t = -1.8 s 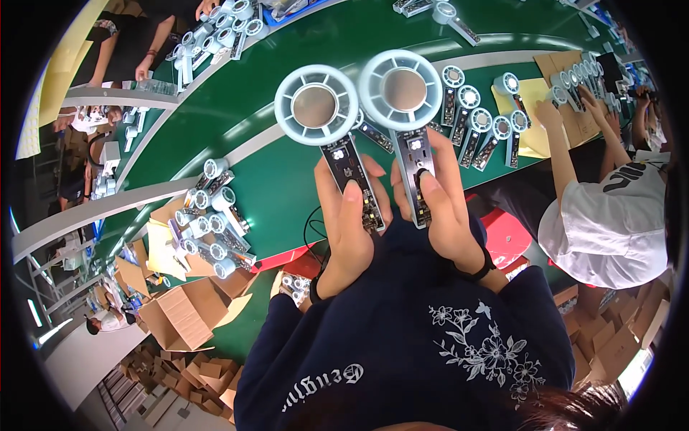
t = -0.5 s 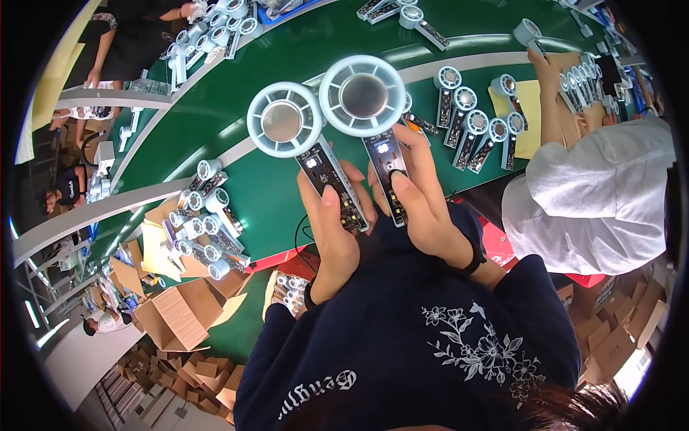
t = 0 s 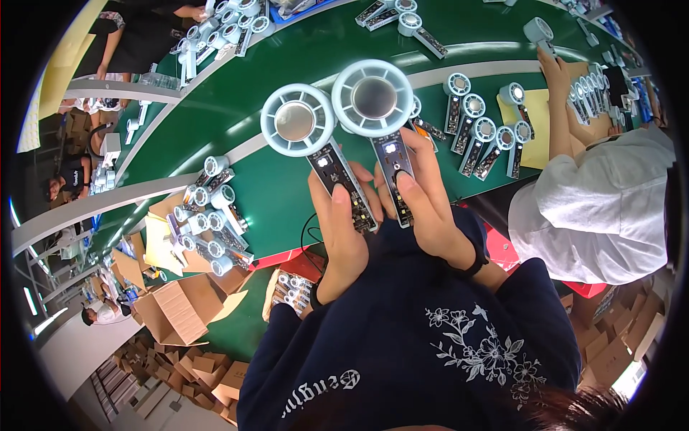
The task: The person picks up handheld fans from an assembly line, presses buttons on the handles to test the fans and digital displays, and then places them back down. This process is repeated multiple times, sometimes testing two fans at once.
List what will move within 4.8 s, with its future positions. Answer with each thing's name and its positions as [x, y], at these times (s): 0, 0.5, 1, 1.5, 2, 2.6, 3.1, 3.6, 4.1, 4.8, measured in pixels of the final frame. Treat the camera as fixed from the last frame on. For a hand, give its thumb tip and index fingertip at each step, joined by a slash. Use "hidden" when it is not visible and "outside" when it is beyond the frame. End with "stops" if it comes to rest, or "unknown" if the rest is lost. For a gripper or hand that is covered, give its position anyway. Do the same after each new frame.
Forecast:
light blue handheld fan: [317, 151] [310, 159] [317, 160] [326, 151] [313, 141] [346, 142] [346, 142] [346, 142] [346, 142] hidden
light blue handheld fan: [384, 135] [378, 144] [389, 146] [395, 140] [426, 97] [420, 91] [427, 100] stops
light blue handheld fan: [420, 33] [420, 33] [420, 33] [420, 33] [420, 33] [420, 33] outside outside [228, 45] [210, 190]
light blue handheld fan: hidden hidden hidden hidden hidden outside outside outside [372, 79] [326, 162]
left hand: [332, 187]/[335, 148] [325, 179]/[335, 152] [331, 177]/[334, 146] [335, 167]/[340, 144] [316, 150]/[325, 145] [342, 172]/[342, 182] [349, 77]/[338, 84] [327, 81]/[327, 82] [300, 152]/[309, 142] [270, 203]/[283, 168]
right hand: [405, 173]/[393, 130] [397, 166]/[387, 132] [399, 165]/[393, 132] [405, 158]/[397, 128] [434, 115]/[422, 99] [426, 106]/[433, 105] outside/[433, 5] outside/[422, 0] [387, 107]/[374, 108] [350, 192]/[338, 178]

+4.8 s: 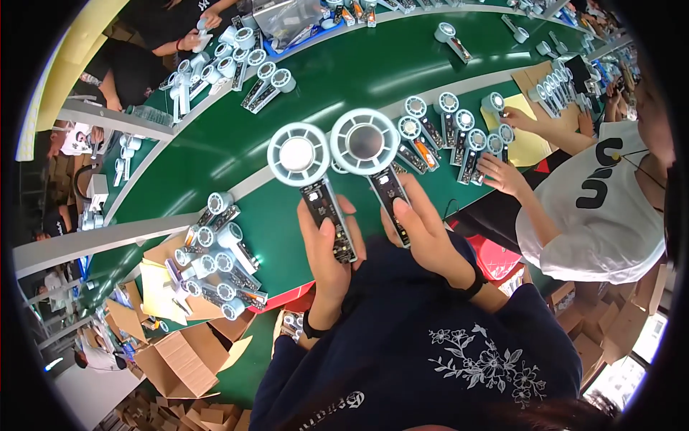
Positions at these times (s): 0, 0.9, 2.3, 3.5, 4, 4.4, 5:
light blue handheld fan: [312, 183] [295, 257] [341, 255] [358, 228] [386, 186] [478, 115] [484, 100]
light blue handheld fan: [380, 171] [377, 200] [391, 197] hidden [404, 182] [451, 149] [470, 139]
left hand: [322, 219]/[326, 185] [323, 244]/[323, 204] [329, 234]/[333, 207] [327, 223]/[327, 201] [343, 207]/[347, 187] [394, 164]/[399, 156] [420, 147]/[418, 139]
right hand: [397, 201]/[380, 191] [393, 227]/[377, 213] [405, 208]/[388, 203] unknown

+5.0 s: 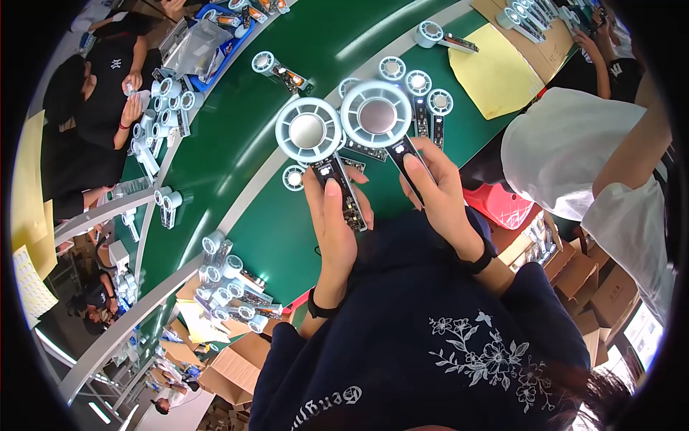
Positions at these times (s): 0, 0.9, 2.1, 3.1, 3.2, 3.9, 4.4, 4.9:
light blue handheld fan: [324, 158] [323, 154] [364, 142] [394, 180] [393, 183] [377, 194] stops
light blue handheld fan: [394, 143] [389, 136] [436, 107] [459, 102] stops
light blue handheld fan: hidden hidden [326, 8] [326, 8] [326, 8] [326, 8] [287, 35] [266, 81]
light blue handheld fan: hidden hidden hidden [403, 0] [403, 0] [387, 18] outside outside
left hand: [329, 180]/[333, 161] [326, 173]/[333, 154] [378, 170]/[372, 152] [385, 198]/[380, 180] [381, 203]/[376, 184] [289, 72]/[291, 50] [286, 54]/[289, 42] [273, 100]/[273, 103]
right hand: [407, 157]/[394, 150] [403, 148]/[390, 146] [427, 144]/[425, 135] [446, 108]/[458, 109] [423, 62]/[435, 62] [397, 31]/[397, 28] [367, 18]/[371, 10] [403, 27]/[375, 18]

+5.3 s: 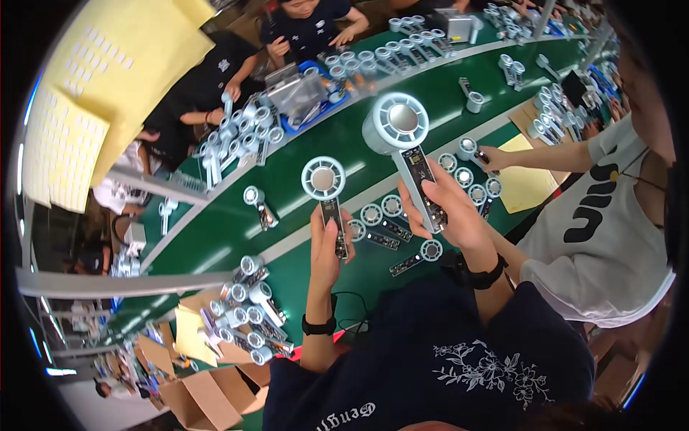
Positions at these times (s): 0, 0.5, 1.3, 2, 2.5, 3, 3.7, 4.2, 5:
light blue handheld fan: [328, 200] [297, 236] [288, 256] [294, 260] [292, 268] [298, 271] [297, 269] [301, 269] [299, 277]
light blue handheld fan: [408, 151] [361, 210] [335, 239] [344, 241] [346, 250] [347, 251] [344, 247] [346, 249] [346, 255]
left hand: [326, 217]/[338, 209] [305, 261]/[324, 242] [303, 281]/[305, 253] [307, 285]/[311, 256] [308, 294]/[306, 256] [316, 294]/[311, 255] [315, 291]/[311, 256] [319, 292]/[316, 257] [310, 289]/[315, 266]
right hand: [430, 180]/[403, 165] [388, 233]/[365, 217] [362, 263]/[345, 237] [369, 263]/[352, 237] [368, 274]/[352, 238] [369, 276]/[355, 235] [366, 274]/[351, 233] [367, 274]/[352, 234] [362, 267]/[349, 241]

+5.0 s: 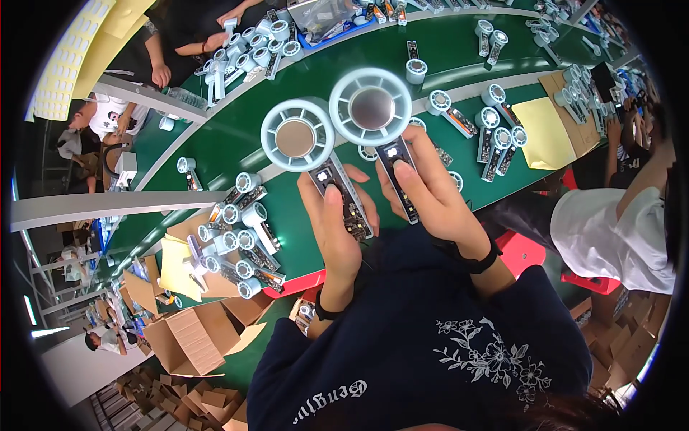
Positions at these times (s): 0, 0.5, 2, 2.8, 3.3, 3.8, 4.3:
light blue handheld fan: [319, 165] [340, 156] [466, 153] stops
light blue handheld fan: [386, 140] [407, 138] [462, 103] [474, 114] [474, 114] [474, 114] hidden
light blue handheld fan: [415, 64] [415, 64] [415, 64] [365, 82] [331, 104] [363, 73] [400, 80]
light blue handheld fan: [545, 45] [545, 45] [545, 45] [521, 28] outside [547, 22] [504, 42]
left hand: [328, 187]/[334, 165] [350, 176]/[348, 145] [452, 156]/[458, 163] [343, 110]/[349, 92] [327, 113]/[320, 120] [346, 99]/[351, 100] [393, 134]/[390, 108]
right hand: [399, 165]/[383, 135] [412, 161]/[404, 118] [464, 119]/[470, 116] [519, 62]/[525, 58] [523, 47]/[519, 51] [544, 74]/[517, 69] [514, 106]/[481, 97]

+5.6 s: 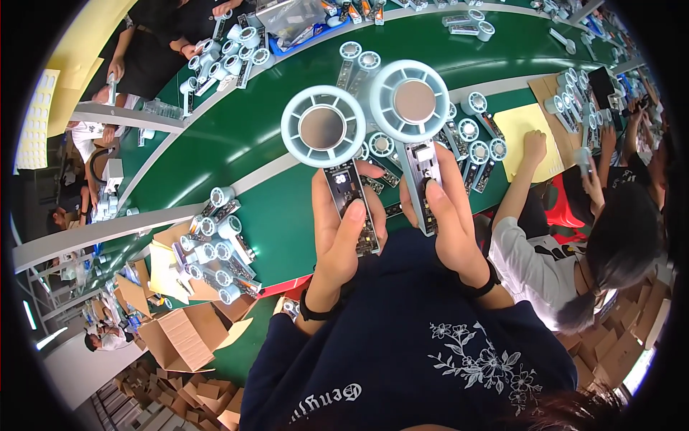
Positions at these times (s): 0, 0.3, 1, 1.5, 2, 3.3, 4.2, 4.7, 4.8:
light blue handheld fan: [338, 164] [336, 168] [343, 172] [344, 166] [337, 171] [392, 120] [465, 114] [504, 118] [503, 128]
light blue handheld fan: [417, 140] [416, 145] [418, 154] [420, 149] [407, 154] [437, 108] [509, 132] [508, 168] [502, 174]
left hand: [357, 198]/[352, 160] [354, 199]/[352, 158] [360, 203]/[358, 171] [363, 200]/[358, 168] [355, 199]/[350, 167] [395, 126]/[391, 129] [464, 122]/[462, 124] [493, 124]/[495, 110] [491, 132]/[494, 117]
right hand: [433, 182]/[412, 143] [430, 185]/[411, 148] [430, 192]/[413, 157] [433, 187]/[418, 153] [421, 190]/[409, 155] [436, 135]/[435, 132] [500, 157]/[494, 148] [491, 182]/[495, 183] [486, 186]/[492, 185]

